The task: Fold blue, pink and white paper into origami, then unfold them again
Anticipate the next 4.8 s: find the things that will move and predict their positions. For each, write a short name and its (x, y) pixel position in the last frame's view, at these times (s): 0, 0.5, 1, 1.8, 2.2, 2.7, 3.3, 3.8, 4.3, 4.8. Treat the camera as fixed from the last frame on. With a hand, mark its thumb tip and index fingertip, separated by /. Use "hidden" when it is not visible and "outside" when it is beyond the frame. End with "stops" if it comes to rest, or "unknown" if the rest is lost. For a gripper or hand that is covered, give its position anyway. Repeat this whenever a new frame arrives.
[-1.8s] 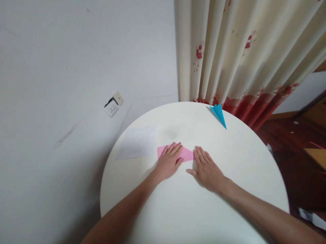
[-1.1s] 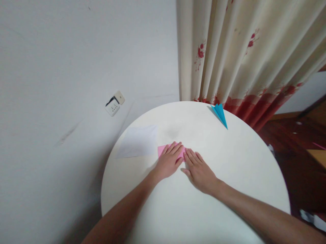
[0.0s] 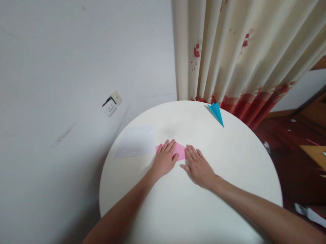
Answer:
left hand: (177, 154)/(177, 143) (179, 157)/(178, 143) (184, 162)/(185, 148) (183, 156)/(180, 144) (183, 156)/(179, 143) (183, 158)/(185, 147) (183, 159)/(187, 149) (184, 159)/(187, 150) (186, 162)/(191, 153) (186, 162)/(189, 152)
right hand: (181, 165)/(185, 149) (188, 155)/(187, 145) (188, 155)/(190, 143) (188, 155)/(189, 143) (186, 157)/(185, 145) (186, 159)/(184, 146) (190, 156)/(189, 144) (193, 153)/(193, 142) (190, 156)/(192, 142) (194, 153)/(193, 142)

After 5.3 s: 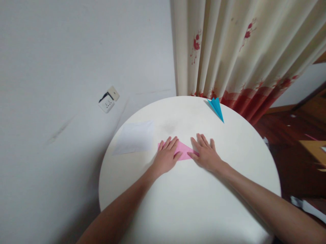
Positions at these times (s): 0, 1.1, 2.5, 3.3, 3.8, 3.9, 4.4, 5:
pink paper: (180, 151) (180, 150) (175, 152) (179, 152) (186, 155) (186, 155) (188, 154) (188, 147)
left hand: (181, 153)/(180, 140) (181, 154)/(180, 140) (165, 149)/(163, 140) (180, 155)/(182, 147) (188, 162)/(190, 145) (188, 163)/(191, 144) (182, 153)/(182, 137) (171, 141)/(172, 137)
right hand: (189, 152)/(192, 138) (190, 154)/(182, 142) (184, 156)/(179, 145) (187, 156)/(182, 150) (190, 156)/(186, 146) (190, 156)/(187, 147) (191, 146)/(195, 151) (193, 141)/(197, 146)

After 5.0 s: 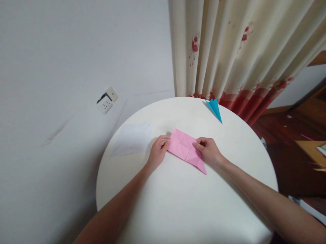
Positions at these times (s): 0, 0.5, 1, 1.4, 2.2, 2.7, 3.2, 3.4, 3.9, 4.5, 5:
pink paper: (186, 148) (186, 148) (187, 151) (184, 162) (184, 169) (178, 157) (180, 156) (182, 157) (181, 155) (178, 149) (180, 145)
left hand: (170, 142)/(171, 138) (169, 142)/(173, 138) (175, 148)/(176, 148) (179, 157)/(183, 158) (186, 159)/(174, 164) (178, 149)/(176, 155) (176, 153)/(181, 146) (181, 158)/(185, 148) (180, 154)/(183, 143) (177, 150)/(181, 141) (177, 148)/(179, 138)
right hand: (192, 142)/(195, 147) (192, 141)/(195, 145) (192, 142)/(195, 145) (185, 151)/(189, 154) (182, 154)/(186, 159) (185, 151)/(185, 152) (191, 151)/(187, 150) (191, 151)/(187, 148) (180, 162)/(181, 147) (177, 155)/(179, 141) (183, 156)/(186, 142)

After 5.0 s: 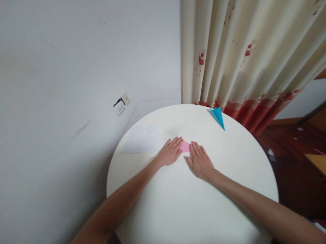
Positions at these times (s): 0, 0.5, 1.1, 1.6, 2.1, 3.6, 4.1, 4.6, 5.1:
left hand: (181, 150)/(184, 140) (180, 150)/(184, 141) (178, 153)/(182, 142) (166, 168)/(170, 154) (182, 152)/(182, 140) (177, 148)/(183, 140) (180, 146)/(182, 137) (176, 148)/(179, 137) (176, 144)/(180, 141)
right hand: (186, 156)/(190, 145) (181, 151)/(182, 139) (180, 155)/(183, 142) (181, 155)/(183, 143) (183, 154)/(185, 141) (190, 148)/(185, 143) (189, 147)/(185, 139) (190, 148)/(186, 139) (189, 153)/(183, 138)

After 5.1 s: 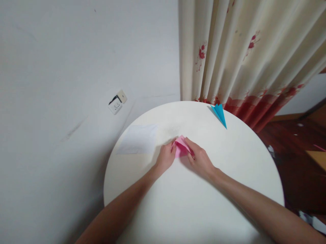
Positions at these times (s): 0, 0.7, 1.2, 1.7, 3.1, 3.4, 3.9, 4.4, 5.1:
pink paper: (182, 147) (182, 149) (187, 153) (185, 153) (187, 153) (185, 152) stops
left hand: (175, 145)/(180, 141) (178, 142)/(183, 142) (181, 150)/(188, 143) (184, 154)/(186, 143) unknown
right hand: (190, 154)/(183, 138) (189, 144)/(189, 136) (192, 145)/(189, 144) (185, 154)/(185, 143) (197, 142)/(196, 132) (185, 151)/(184, 140) (185, 151)/(185, 139) (191, 160)/(184, 148) (189, 151)/(186, 150)

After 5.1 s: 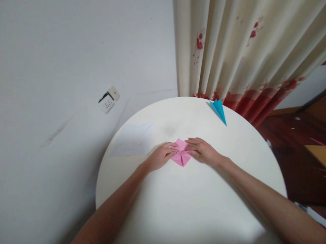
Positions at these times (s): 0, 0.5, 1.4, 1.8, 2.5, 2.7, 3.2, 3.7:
left hand: (176, 152)/(181, 153) (175, 148)/(177, 138) (177, 154)/(181, 147) (179, 158)/(182, 145) (178, 159)/(179, 144) stops
right hand: (188, 152)/(184, 150) (188, 147)/(187, 150) (186, 151)/(182, 147) (181, 155)/(179, 143) (180, 159)/(179, 144) stops

